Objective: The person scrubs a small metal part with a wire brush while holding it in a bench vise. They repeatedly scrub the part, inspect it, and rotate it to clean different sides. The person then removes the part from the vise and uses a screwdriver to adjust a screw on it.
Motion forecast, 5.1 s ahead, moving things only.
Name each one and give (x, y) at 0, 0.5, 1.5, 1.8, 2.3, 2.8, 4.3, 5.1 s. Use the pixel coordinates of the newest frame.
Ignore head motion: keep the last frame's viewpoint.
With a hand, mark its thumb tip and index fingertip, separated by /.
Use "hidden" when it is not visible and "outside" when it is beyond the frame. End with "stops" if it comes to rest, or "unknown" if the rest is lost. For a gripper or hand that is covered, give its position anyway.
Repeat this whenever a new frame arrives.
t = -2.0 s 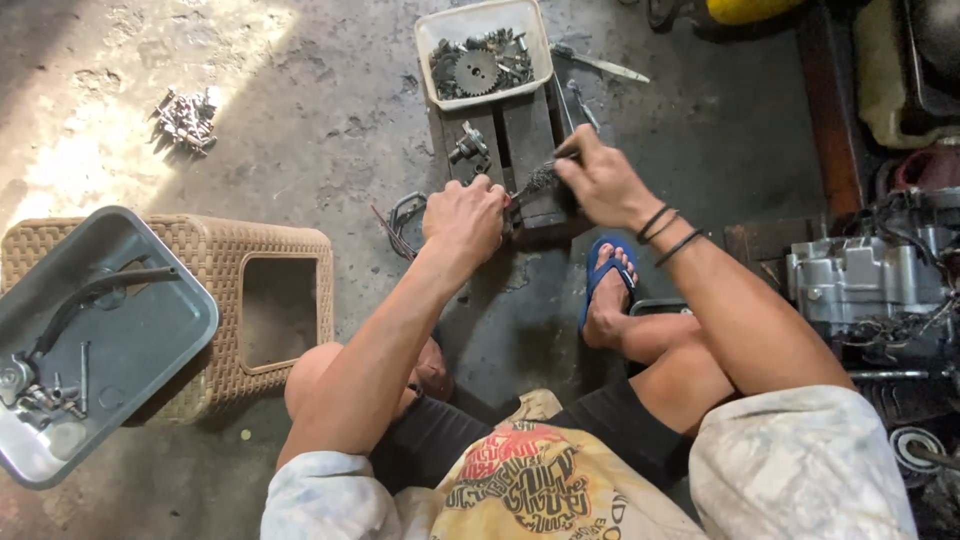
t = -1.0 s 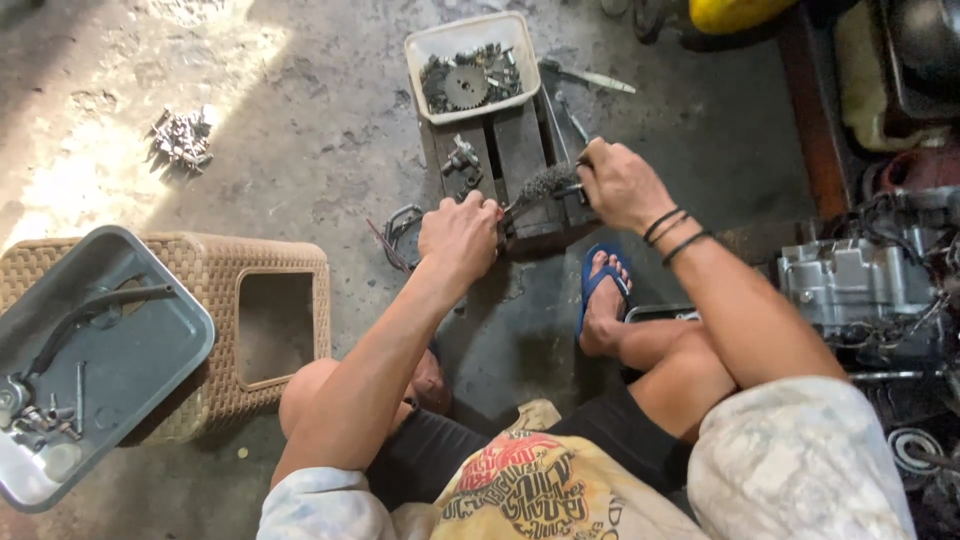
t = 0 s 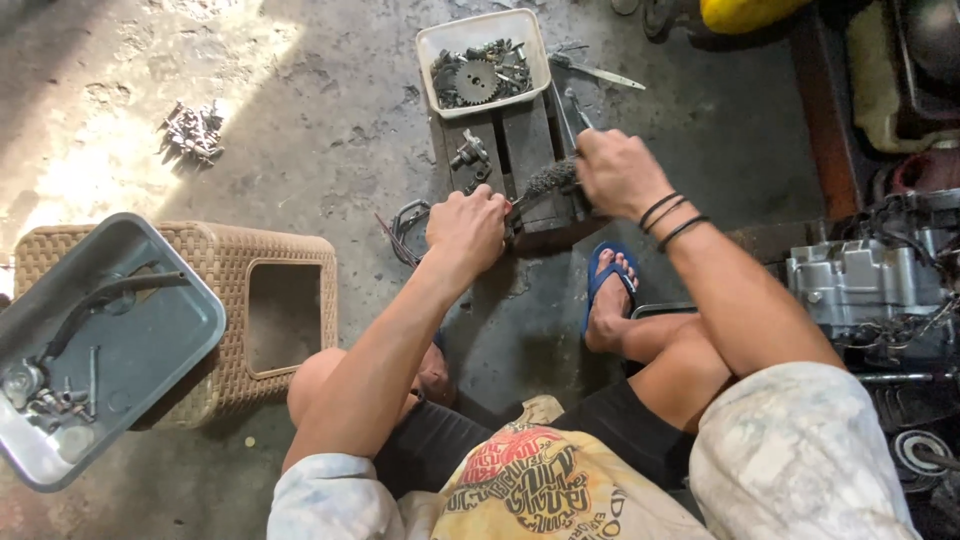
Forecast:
metal rocker arm: (578, 154) (571, 151) (591, 156) (633, 140) (644, 149) (627, 165) (686, 149) (588, 148)
left hand: (496, 224)/(490, 213) (495, 223)/(493, 211) (492, 216)/(493, 210) (492, 215)/(491, 208) (493, 216)/(490, 210) (490, 221)/(488, 210) (494, 208)/(483, 190) (493, 210)/(486, 194)
right hand: (579, 167)/(586, 157) (569, 162)/(578, 154) (591, 165)/(598, 155) (641, 131)/(635, 126) (660, 140)/(639, 141) (617, 201)/(616, 155) (726, 147)/(674, 154) (577, 161)/(581, 137)

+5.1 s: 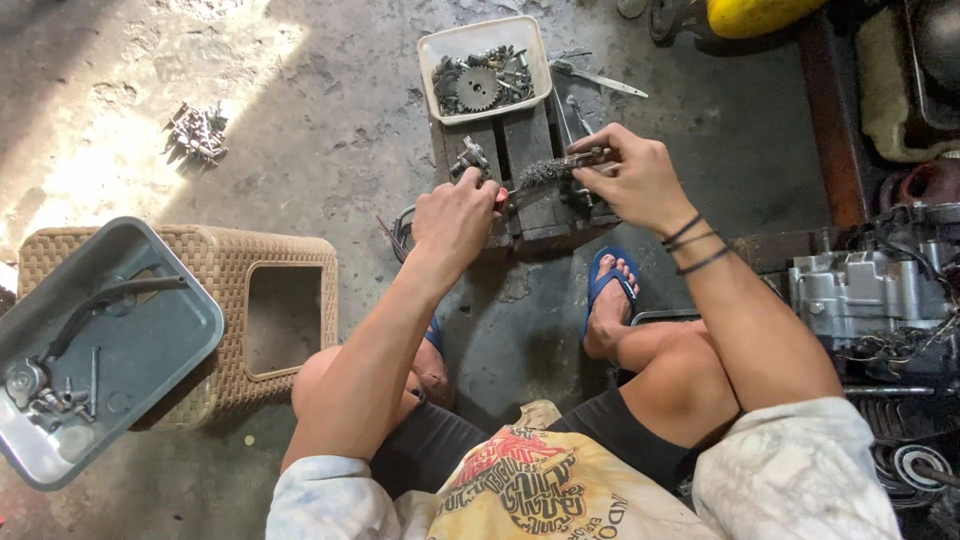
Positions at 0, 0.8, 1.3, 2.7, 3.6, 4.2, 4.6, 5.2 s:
metal rocker arm: (586, 159) (573, 157) (588, 166) (559, 163) (575, 165) (551, 178) (546, 181) (583, 167)
left hand: (491, 217)/(484, 202) (502, 195)/(487, 198) (496, 197)/(487, 199) stops
right hand: (575, 171)/(579, 148) (567, 170)/(568, 153) (587, 177)/(589, 163) (561, 177)/(566, 162) (580, 178)/(587, 166) (555, 189)/(564, 175) (549, 188)/(556, 177) (587, 175)/(597, 166)

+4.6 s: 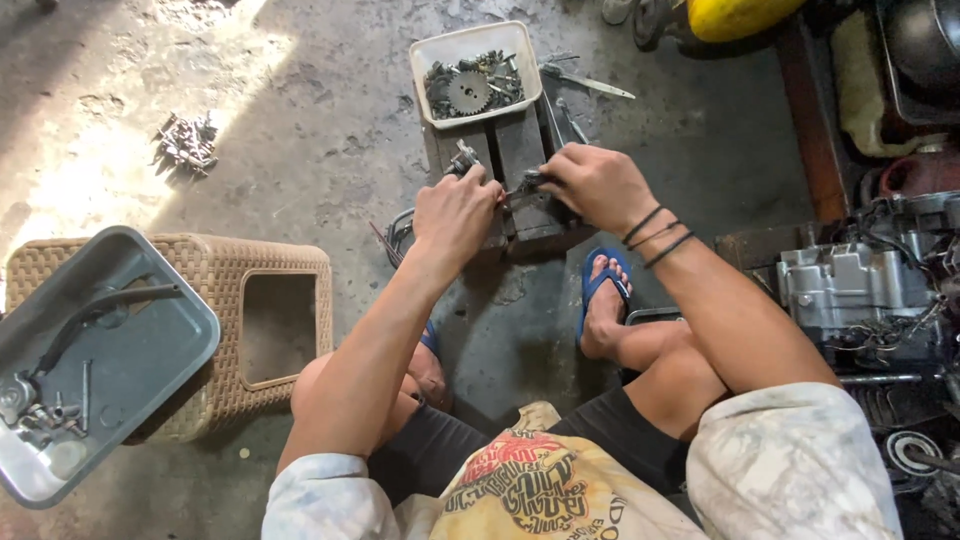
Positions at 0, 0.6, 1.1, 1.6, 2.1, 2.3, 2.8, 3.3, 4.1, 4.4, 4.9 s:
metal rocker arm: (542, 179) (577, 165) (564, 169) (542, 175) (538, 174) (572, 172) (547, 174) (537, 173) (535, 172) (539, 175) (552, 165)
left hand: (495, 198)/(490, 202) (493, 198)/(487, 202) (491, 199)/(486, 203) (498, 196)/(488, 204) (491, 199)/(485, 204) (489, 203)/(485, 205) (490, 198)/(485, 204) (489, 199)/(484, 201) (486, 216)/(482, 206) (492, 202)/(484, 206) (490, 208)/(485, 204)
right hand: (544, 185)/(551, 174) (581, 172)/(591, 163) (574, 181)/(578, 169) (547, 185)/(554, 174) (542, 185)/(550, 173) (574, 183)/(585, 170) (550, 189)/(560, 175) (541, 186)/(549, 173) (544, 183)/(550, 171) (548, 188)/(553, 175) (564, 175)/(568, 166)

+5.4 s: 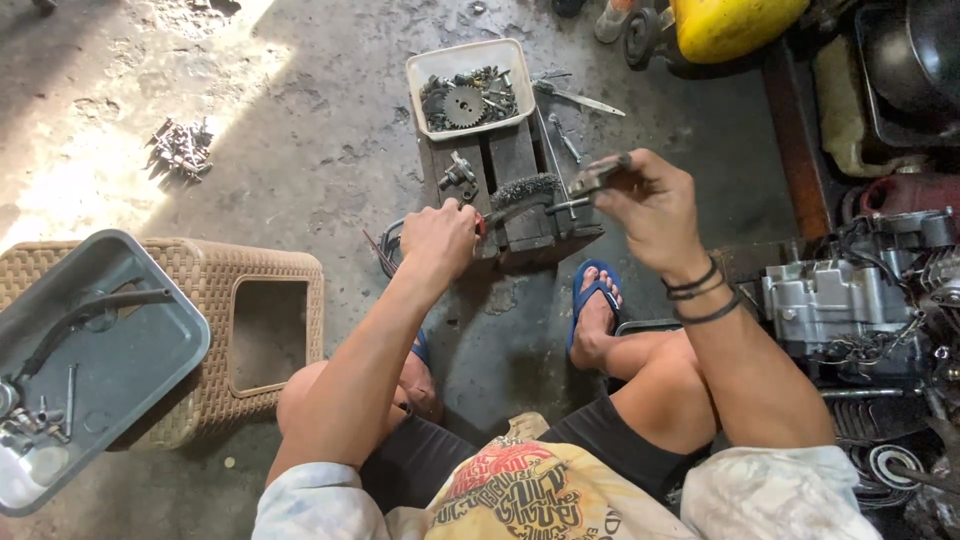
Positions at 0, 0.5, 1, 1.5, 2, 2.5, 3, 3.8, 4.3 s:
metal rocker arm: (602, 175) (614, 223) (617, 220) (614, 212) (570, 225) (558, 188) (552, 189) (512, 183) (518, 181)
left hand: (473, 237)/(463, 226) (465, 234)/(458, 233) (461, 233)/(458, 236) (462, 234)/(459, 238) (459, 224)/(457, 221) (465, 230)/(462, 220) (467, 223)/(463, 221) (486, 229)/(469, 215) (488, 230)/(470, 215)
right hand: (587, 195)/(596, 170) (606, 249)/(598, 211) (618, 239)/(605, 204) (610, 234)/(616, 196) (588, 207)/(579, 193) (571, 181)/(554, 173) (563, 183)/(548, 165) (518, 183)/(505, 173) (524, 181)/(512, 177)

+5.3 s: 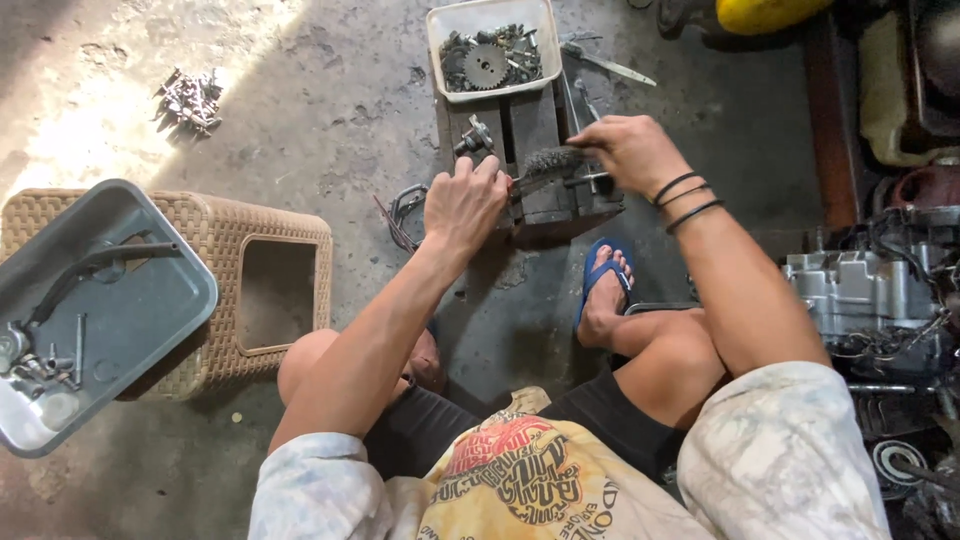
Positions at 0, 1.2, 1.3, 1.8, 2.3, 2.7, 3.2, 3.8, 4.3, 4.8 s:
wire brush with red handle: (535, 168) (533, 171) (537, 167) (537, 170) (538, 170) (529, 171) (521, 174) (537, 169) (500, 183) (522, 170)
metal rocker arm: (582, 145) (554, 152) (587, 148) (597, 150) (613, 145) (626, 134) (604, 147) (585, 166) (549, 167) (577, 153)
left hand: (499, 184)/(489, 188) (502, 181)/(488, 188) (502, 182)/(488, 188) (500, 182)/(489, 186) (498, 179)/(487, 187) (495, 210)/(476, 195) (477, 200)/(471, 204) (528, 181)/(525, 154) (531, 183)/(518, 157) (520, 183)/(503, 180)
right hand: (586, 150)/(576, 144) (556, 154)/(547, 146) (590, 148)/(581, 142) (597, 155)/(591, 146) (617, 150)/(609, 141) (640, 133)/(630, 109) (612, 157)/(603, 113) (600, 179)/(594, 147) (564, 175)/(547, 157) (597, 152)/(574, 137)

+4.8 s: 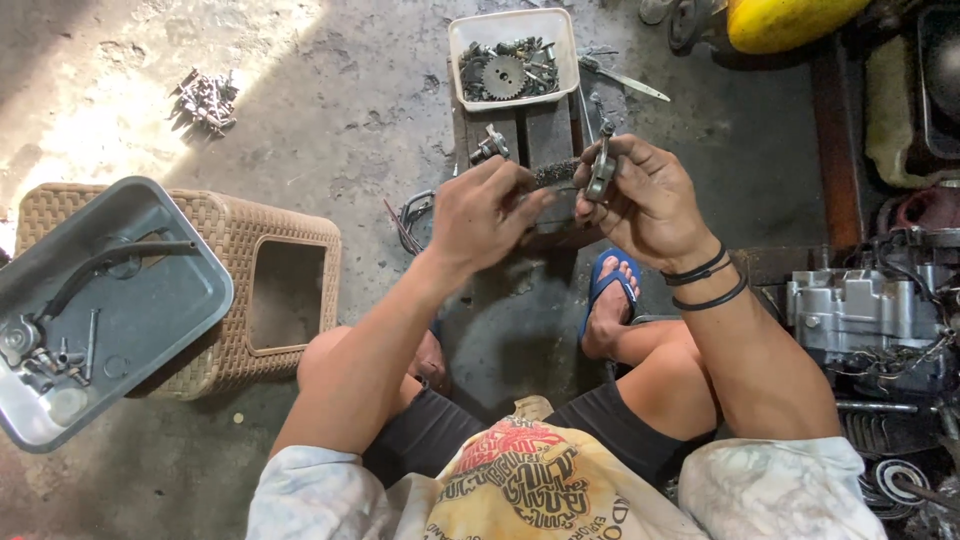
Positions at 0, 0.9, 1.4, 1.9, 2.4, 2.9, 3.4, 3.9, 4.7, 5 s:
metal rocker arm: (602, 165) (615, 167) (582, 151) (605, 151) (607, 150) (583, 151) (573, 163) (582, 158) (600, 151) (565, 165)
left hand: (545, 192)/(527, 189) (500, 219)/(492, 198) (520, 201)/(507, 192) (515, 197)/(507, 195) (514, 199)/(508, 196) (518, 206)/(509, 194) (515, 201)/(510, 192) (512, 197)/(511, 191) stops
right hand: (622, 164)/(599, 149) (635, 170)/(613, 148) (572, 162)/(571, 143) (601, 157)/(598, 147) (604, 155)/(603, 144) (583, 155)/(579, 146) (570, 169)/(569, 157) (589, 166)/(583, 153) (603, 156)/(604, 148) (568, 170)/(562, 159)

